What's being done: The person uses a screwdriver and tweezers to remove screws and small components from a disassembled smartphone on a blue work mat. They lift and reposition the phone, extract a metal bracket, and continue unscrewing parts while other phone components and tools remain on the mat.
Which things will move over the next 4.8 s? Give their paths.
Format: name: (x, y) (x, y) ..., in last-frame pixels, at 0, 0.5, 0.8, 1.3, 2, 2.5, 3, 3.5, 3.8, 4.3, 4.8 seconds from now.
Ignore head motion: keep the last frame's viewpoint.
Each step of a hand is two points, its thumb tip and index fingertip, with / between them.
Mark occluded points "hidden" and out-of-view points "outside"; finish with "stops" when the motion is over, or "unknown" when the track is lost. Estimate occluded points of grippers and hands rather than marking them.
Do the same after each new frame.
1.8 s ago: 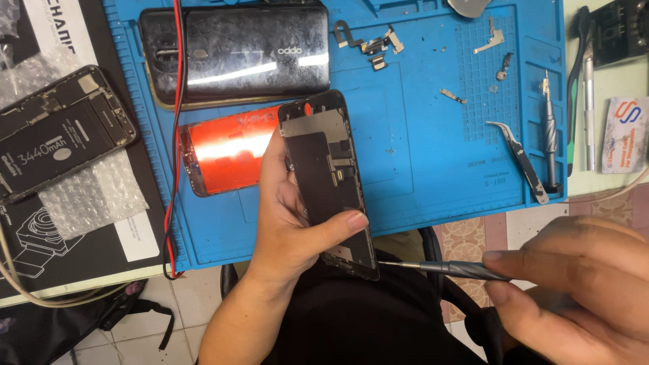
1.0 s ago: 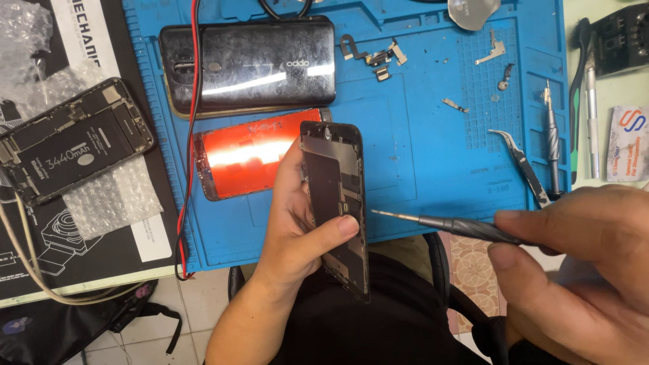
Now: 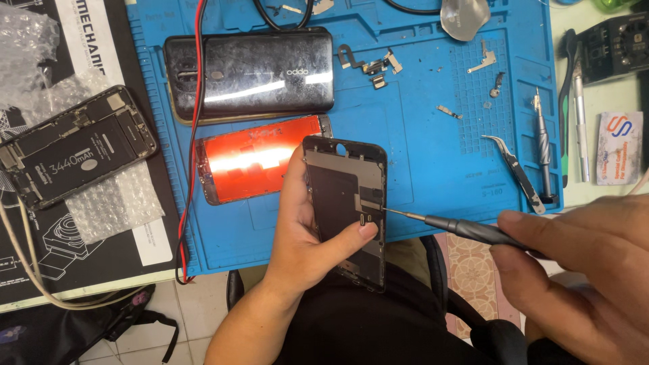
black phone screen assembly with metal backplate: (346, 211) (345, 209) (348, 206) (349, 206) (314, 203) (320, 205) (323, 205) (334, 213) (336, 214) (320, 173) (355, 199)
gray precision screwdriver with green cap: (472, 230) (480, 218) (483, 207) (485, 202) (426, 153) (415, 159) (439, 172) (465, 190) (474, 186) (473, 221) (420, 172)
left hand: (369, 228)/(324, 138) (374, 221)/(328, 136) (375, 216)/(329, 136) (376, 214)/(330, 134) (332, 212)/(278, 141) (337, 214)/(289, 139) (340, 213)/(295, 138) (351, 219)/(306, 142) (354, 220)/(313, 144) (311, 173)/(297, 135) (195, 231)/(326, 175)
right hand: (502, 252)/(519, 215) (513, 239)/(525, 195) (523, 229)/(524, 182) (509, 229)/(517, 184) (422, 163)/(434, 143) (413, 175)/(373, 109) (440, 199)/(415, 132) (506, 221)/(505, 177) (499, 214)/(507, 167) (499, 223)/(484, 201) (442, 184)/(429, 165)

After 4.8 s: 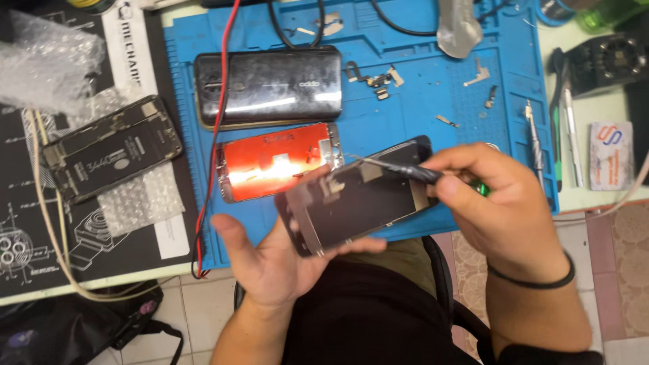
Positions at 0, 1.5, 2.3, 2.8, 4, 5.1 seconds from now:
black phone screen assembly with metal backplate: (360, 197) (319, 259) (291, 250) (297, 252) (317, 229) (312, 229)
gray precision screwdriver with green cap: (421, 174) (445, 243) (409, 256) (412, 259) (427, 216) (416, 159)
left hand: (214, 222)/(334, 175) (327, 252)/(326, 212) (310, 257)/(283, 187) (318, 258)/(292, 185) (342, 226)/(317, 181) (332, 226)/(305, 182)
right hand: (440, 185)/(429, 169) (479, 262)/(480, 226) (442, 275)/(445, 235) (445, 278)/(450, 243) (455, 234)/(457, 208) (422, 180)/(382, 113)

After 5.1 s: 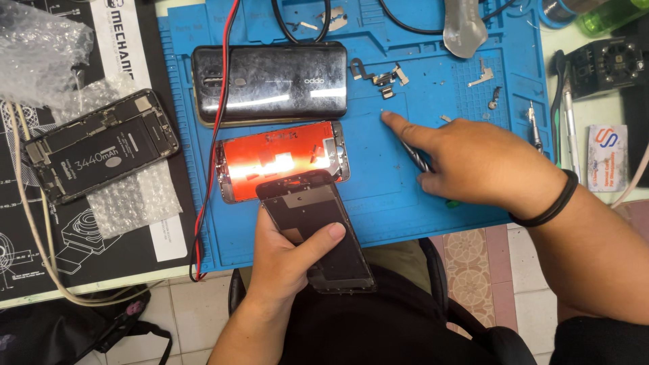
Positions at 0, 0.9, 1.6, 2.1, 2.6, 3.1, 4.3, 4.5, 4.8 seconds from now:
black phone screen assembly with metal backplate: (315, 231) (294, 230) (293, 235) (296, 234) (297, 233) (291, 227) (294, 219) stops
gray precision screwdriver with green cap: (419, 160) (440, 277) (424, 271) (425, 271) (425, 267) (418, 263) (441, 214) (447, 166) (433, 160)
left hand: (336, 228)/(307, 182) (304, 225)/(279, 168) (305, 232)/(280, 177) (308, 234)/(281, 175) (310, 230)/(281, 175) (305, 225)/(274, 173) (311, 213)/(277, 174) stops
right hand: (424, 181)/(384, 112) (481, 307)/(469, 274) (459, 299)/(444, 266) (457, 302)/(446, 270) (453, 293)/(442, 256) (443, 294)/(428, 247) (457, 226)/(450, 199) (452, 181)/(457, 157) (430, 169)/(435, 146)

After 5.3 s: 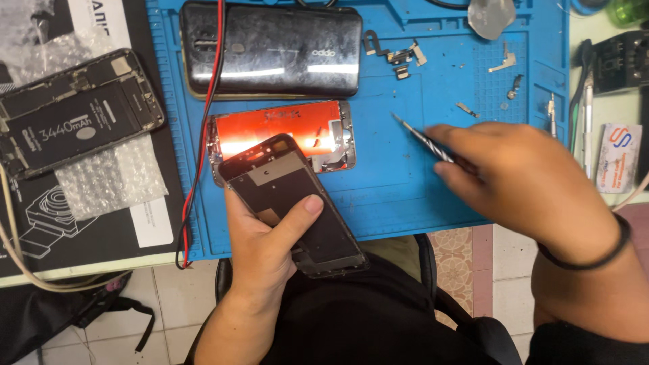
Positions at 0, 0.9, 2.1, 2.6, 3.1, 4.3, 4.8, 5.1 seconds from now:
gray precision screwdriver with green cap: (439, 151) (434, 243) (436, 230) (438, 217) (439, 213) (431, 164) (438, 183) (433, 225)
left hand: (316, 200)/(279, 156) (309, 190)/(272, 149) (313, 183)/(269, 148) (314, 180)/(265, 146) (313, 181)/(266, 149) (310, 187)/(266, 153) (314, 189)/(272, 152) (314, 191)/(275, 150)
right hand: (441, 174)/(430, 133) (465, 261)/(463, 230) (460, 246)/(456, 219) (462, 224)/(447, 186) (461, 228)/(448, 202) (430, 181)/(401, 116) (436, 211)/(422, 131) (460, 235)/(452, 213)

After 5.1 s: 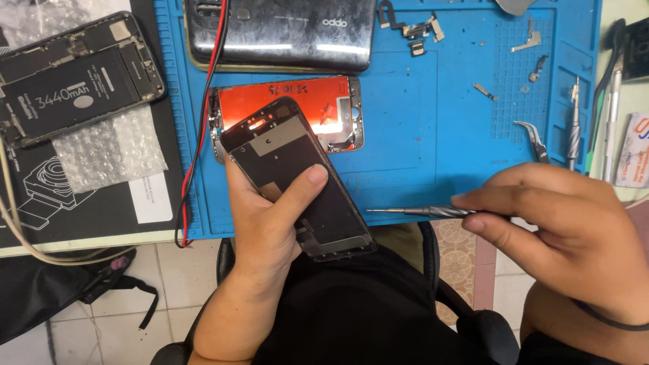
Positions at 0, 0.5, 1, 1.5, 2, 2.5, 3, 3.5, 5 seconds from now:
gray precision screwdriver with green cap: (441, 212) (437, 209) (436, 210) (445, 205) (456, 192) (425, 212) (423, 210) (409, 214) (446, 172)
left hand: (318, 172)/(280, 128) (320, 172)/(281, 128) (320, 173)/(281, 129) (325, 175)/(284, 131) (325, 173)/(283, 131) (323, 171)/(278, 133) (317, 167)/(272, 128) (306, 159)/(254, 132) (321, 171)/(266, 130)
right hand: (468, 223)/(461, 200) (468, 216)/(463, 196) (468, 218)/(463, 199) (473, 221)/(457, 193) (475, 210)/(476, 187) (438, 229)/(443, 204) (429, 228)/(438, 203) (405, 227)/(421, 210) (447, 200)/(434, 92)

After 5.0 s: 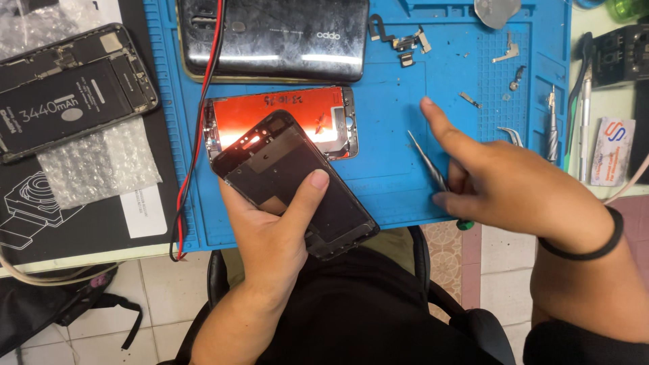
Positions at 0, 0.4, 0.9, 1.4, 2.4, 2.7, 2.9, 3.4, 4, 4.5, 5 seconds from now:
black phone screen assembly with metal backplate: (295, 185) (293, 183) (294, 183) (294, 181) (320, 198) (323, 200) (327, 198) (336, 201) (312, 201) (296, 204) (337, 211)
gray precision screwdriver with green cap: (438, 176) (449, 182) (441, 177) (471, 166) (471, 192) (471, 192) (471, 192) (471, 192) (451, 191) (620, 153) (589, 126)
left hand: (318, 179)/(262, 140) (314, 177)/(260, 140) (316, 177)/(262, 141) (282, 178)/(266, 138) (241, 188)/(259, 122) (262, 188)/(259, 126) (305, 204)/(257, 122) (354, 234)/(261, 129) (333, 235)/(246, 141) (314, 242)/(225, 135) (355, 249)/(270, 136)
right hand: (439, 204)/(422, 100) (442, 210)/(422, 107) (441, 203)/(411, 121) (465, 189)/(469, 132) (360, 296)/(371, 203) (374, 289)/(371, 203) (388, 281)/(374, 200) (408, 280)/(376, 198) (428, 195)/(428, 181) (617, 145)/(630, 139) (559, 158)/(564, 148)

